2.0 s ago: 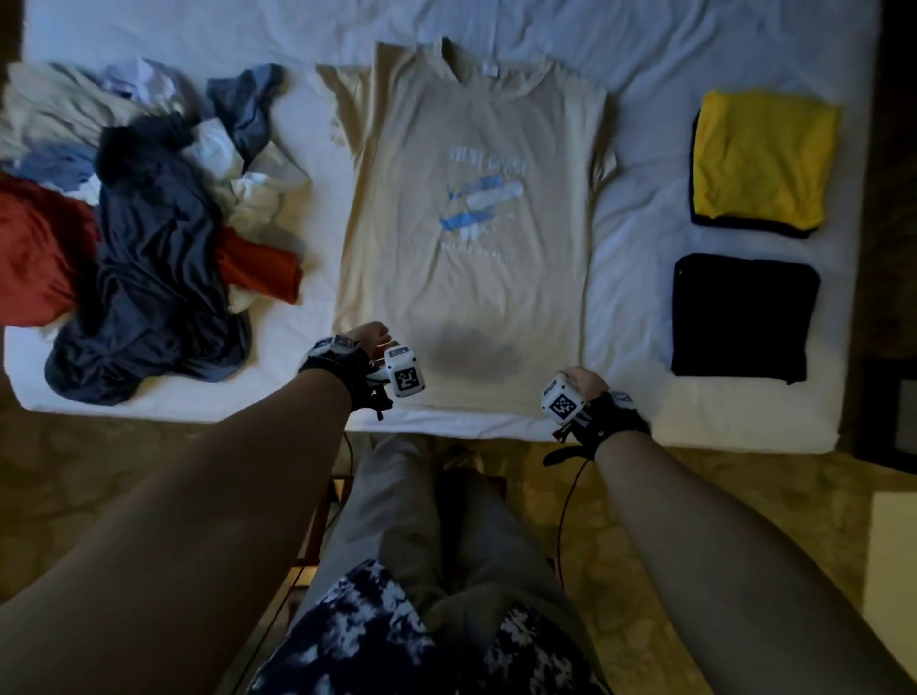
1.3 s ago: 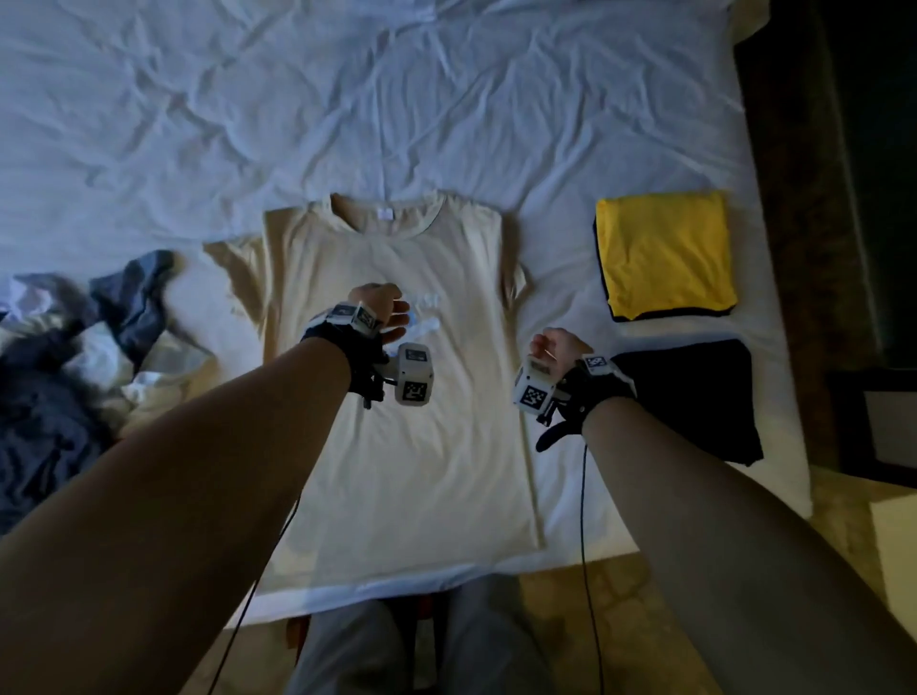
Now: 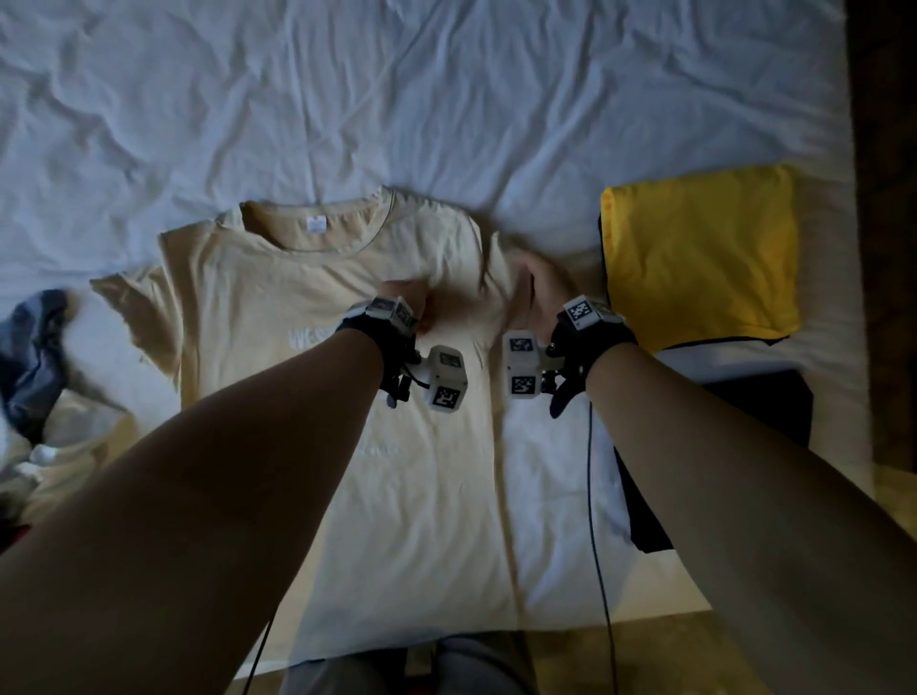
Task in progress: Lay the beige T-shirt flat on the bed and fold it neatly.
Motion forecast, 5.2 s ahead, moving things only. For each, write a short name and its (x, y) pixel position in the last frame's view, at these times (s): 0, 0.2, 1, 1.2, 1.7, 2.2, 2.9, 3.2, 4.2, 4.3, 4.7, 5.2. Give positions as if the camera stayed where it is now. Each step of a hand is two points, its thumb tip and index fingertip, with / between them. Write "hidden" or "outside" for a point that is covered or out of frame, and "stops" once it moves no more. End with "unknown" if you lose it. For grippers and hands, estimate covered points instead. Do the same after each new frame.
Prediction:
beige T-shirt: (351, 416) (352, 416) (352, 413) (354, 413) (352, 414) (348, 419) (348, 419) (349, 412) (330, 418) (329, 419) (316, 425) (319, 424)
left hand: (426, 286)/(433, 299) (433, 271)/(438, 277) (440, 275)/(444, 282) (443, 276)/(446, 278) (451, 278)/(455, 279) (370, 279)/(381, 286) (112, 317)/(104, 332) (123, 309)/(125, 329) (119, 311)/(124, 325) (123, 315)/(123, 325) (74, 311)/(79, 299) (53, 349)/(51, 341)
right hand: (492, 258)/(492, 280) (502, 252)/(499, 282) (522, 296)/(521, 285) (514, 293)/(527, 246) (520, 315)/(561, 263) (510, 301)/(506, 295) (250, 321)/(238, 321) (224, 326)/(224, 320) (224, 332)/(241, 322) (226, 331)/(240, 322) (219, 329)/(232, 323) (136, 353)/(117, 339)

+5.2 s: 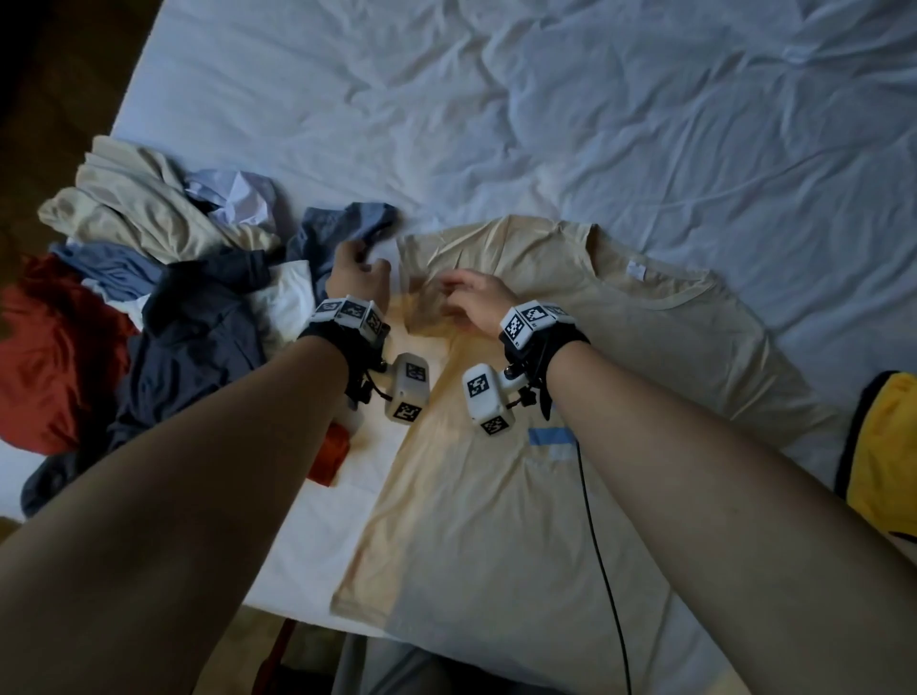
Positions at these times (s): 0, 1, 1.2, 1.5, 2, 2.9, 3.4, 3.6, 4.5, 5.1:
beige T-shirt: (566, 441) (569, 439) (566, 441) (567, 437) (572, 452) (600, 458) (633, 474) (594, 466) (601, 446) (565, 443)
left hand: (390, 263)/(371, 250) (490, 249)/(497, 264) (465, 255)/(474, 256) (465, 279)/(478, 276) (602, 307)/(606, 314) (742, 378)/(735, 382) (773, 381)/(756, 376) (713, 363)/(707, 362) (755, 361)/(744, 350) (657, 288)/(642, 285)
right hand: (451, 302)/(434, 279) (490, 252)/(475, 276) (523, 297)/(525, 299) (535, 331)/(551, 297) (670, 367)/(659, 363) (793, 413)/(787, 403) (822, 395)/(808, 383) (797, 411)/(778, 398) (709, 424)/(717, 422) (649, 377)/(643, 377)

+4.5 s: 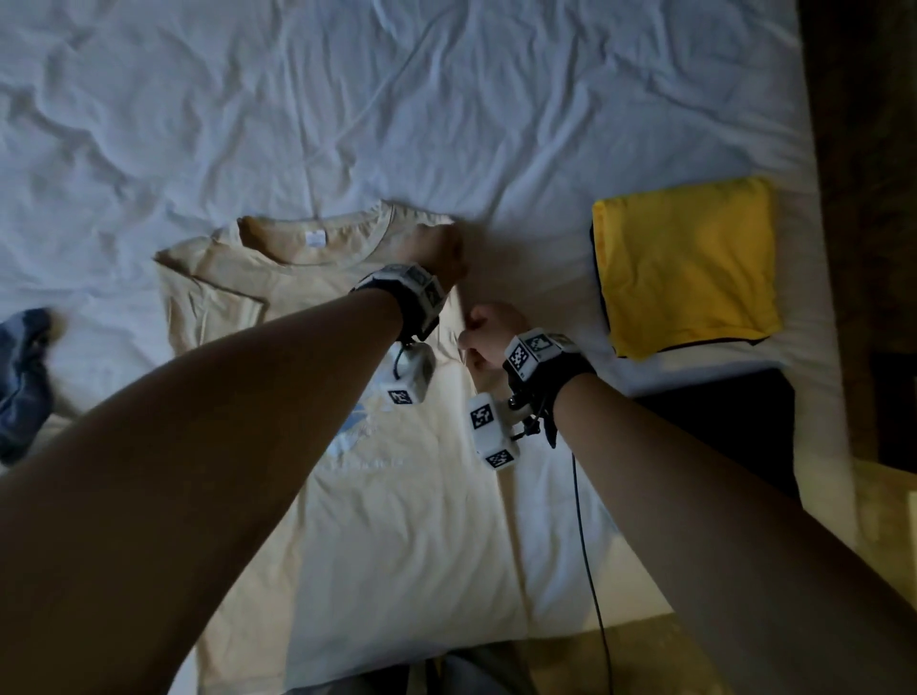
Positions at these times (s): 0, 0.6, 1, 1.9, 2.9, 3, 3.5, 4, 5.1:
beige T-shirt: (358, 423) (329, 438) (322, 445) (320, 451) (320, 446) (320, 446) (320, 446) (330, 438) (354, 435)
left hand: (465, 264)/(454, 257) (339, 245)/(333, 247) (341, 314)/(345, 325) (384, 551)/(393, 554) (351, 627)/(350, 645) (324, 607)/(332, 608) (176, 441)/(187, 447) (173, 320)/(171, 329) (197, 298)/(214, 294)
right hand: (454, 345)/(461, 338) (365, 335)/(363, 337) (399, 397)/(398, 397) (459, 608)/(448, 547) (435, 608)/(424, 603) (424, 594)/(411, 595) (282, 458)/(269, 464) (245, 347)/(241, 343) (298, 315)/(310, 309)

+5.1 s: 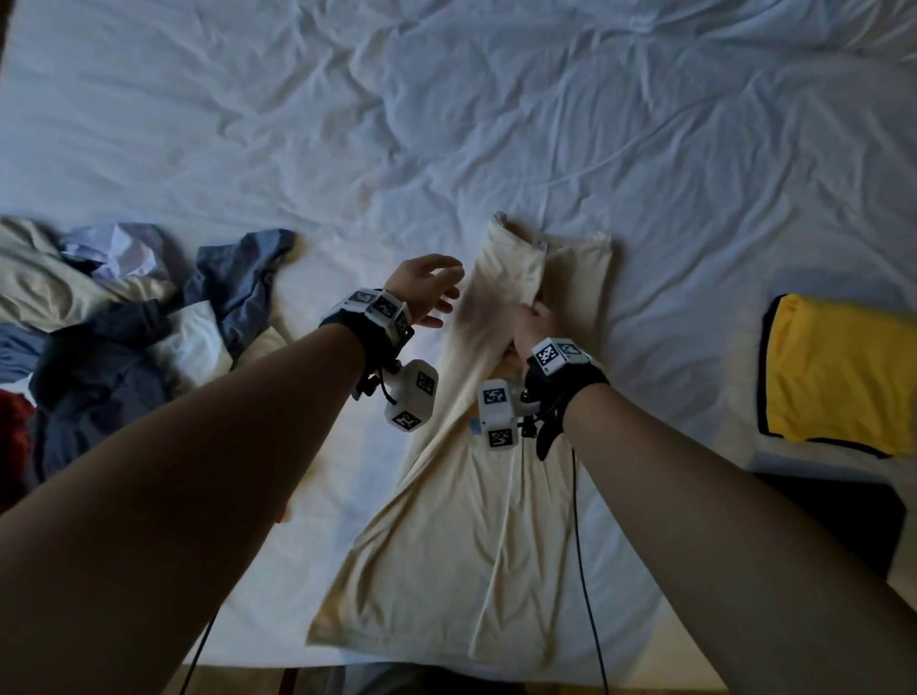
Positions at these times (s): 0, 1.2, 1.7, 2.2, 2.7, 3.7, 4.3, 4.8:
beige T-shirt: (487, 430) (483, 450) (498, 483) (507, 480) (509, 477) (511, 439) (511, 427) (511, 430)
left hand: (460, 268)/(462, 269) (369, 577)/(354, 564) (421, 629)/(425, 627) (431, 630)/(415, 614) (425, 587)/(408, 577) (516, 262)/(510, 212) (498, 223)/(488, 216) (551, 257)/(540, 252)
right hand: (511, 308)/(508, 306) (458, 510)/(448, 521) (428, 596)/(426, 596) (474, 664)/(466, 645) (492, 638)/(498, 635) (603, 308)/(599, 296) (616, 252)/(614, 251) (558, 255)/(548, 251)

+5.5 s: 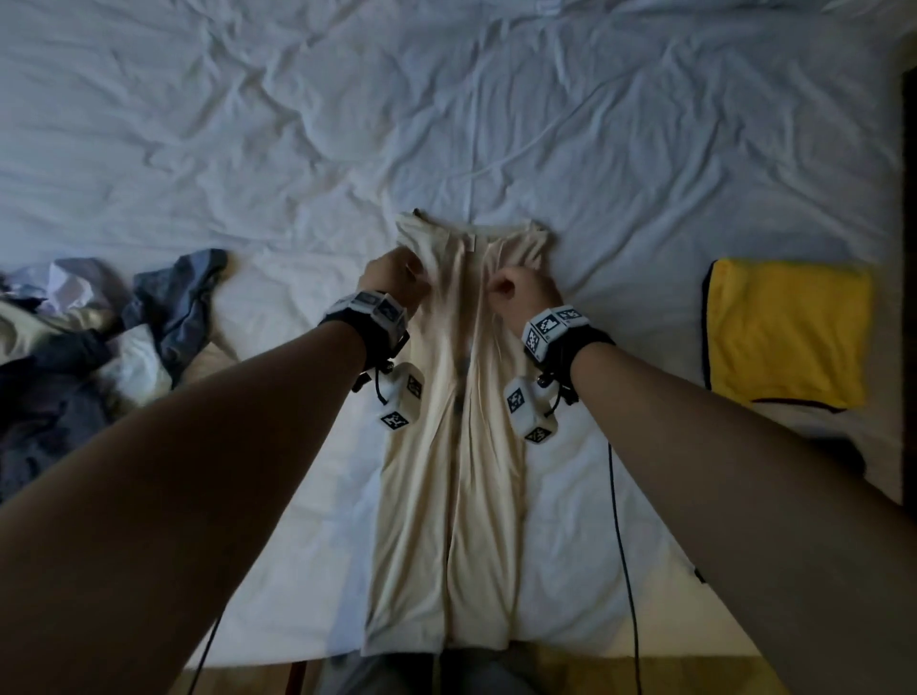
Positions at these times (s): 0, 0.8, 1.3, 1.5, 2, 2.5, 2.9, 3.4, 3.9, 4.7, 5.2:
beige T-shirt: (456, 423) (456, 423) (459, 445) (457, 451) (459, 483) (469, 444) (467, 381) (461, 366) (461, 374) (454, 507) (470, 433)
left hand: (422, 284)/(420, 272) (390, 580)/(369, 578) (395, 645)/(381, 630) (397, 653)/(387, 640) (414, 663)/(412, 635) (430, 536)/(444, 524) (436, 386)/(445, 385) (393, 397)/(375, 392) (400, 503)/(394, 492) (379, 601)/(385, 593) (384, 425)/(385, 413)
right hand: (495, 290)/(491, 291) (498, 592)/(507, 607) (501, 632)/(503, 629) (487, 636)/(489, 621) (491, 659)/(489, 629) (514, 555)/(484, 528) (517, 408)/(485, 394) (531, 393)/(534, 388) (511, 492)/(511, 496) (514, 611)/(511, 585) (559, 457)/(549, 445)

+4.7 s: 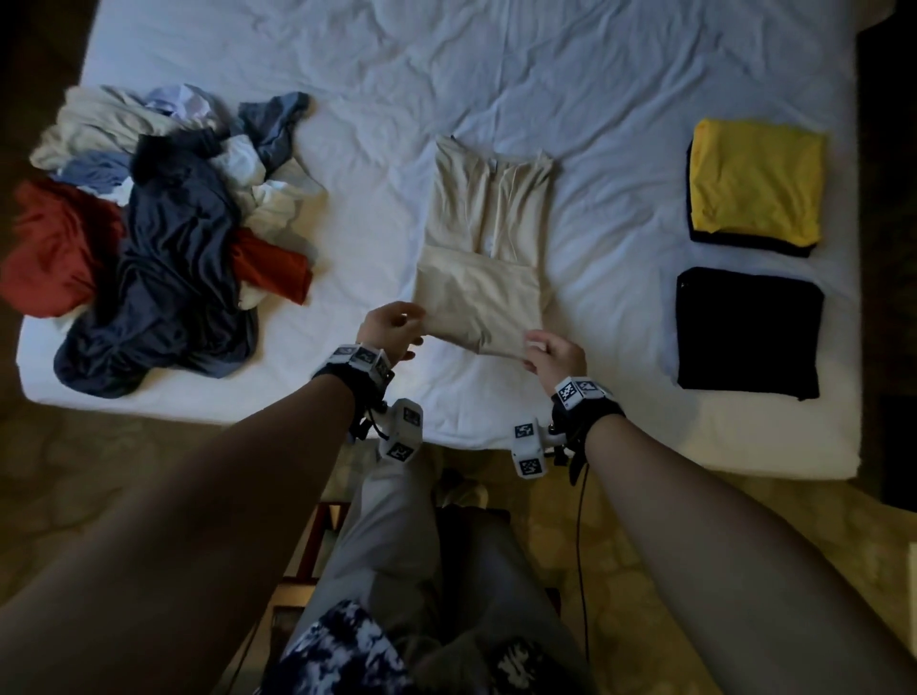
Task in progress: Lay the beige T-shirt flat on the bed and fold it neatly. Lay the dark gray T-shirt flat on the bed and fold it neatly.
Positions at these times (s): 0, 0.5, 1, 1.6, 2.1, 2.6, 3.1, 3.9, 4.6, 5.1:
beige T-shirt: (483, 255) (499, 193) (495, 185) (491, 183) (530, 118) (751, 138) outside (796, 312) (832, 300) (832, 300)
left hand: (420, 324)/(426, 317) (436, 167)/(437, 166) (451, 128)/(444, 132) (459, 145)/(452, 151) (479, 99)/(478, 90) (688, 80)/(698, 65) (862, 212)/(857, 219) (737, 269)/(732, 267) (782, 204)/(774, 213) (621, 117)/(613, 132)
right hand: (525, 352)/(524, 334) (566, 209)/(559, 210) (549, 146)/(553, 168) (528, 155)/(533, 170) (582, 134)/(589, 116) (814, 158)/(821, 141) outside (832, 280)/(822, 283) (839, 238)/(813, 247) (702, 155)/(706, 162)

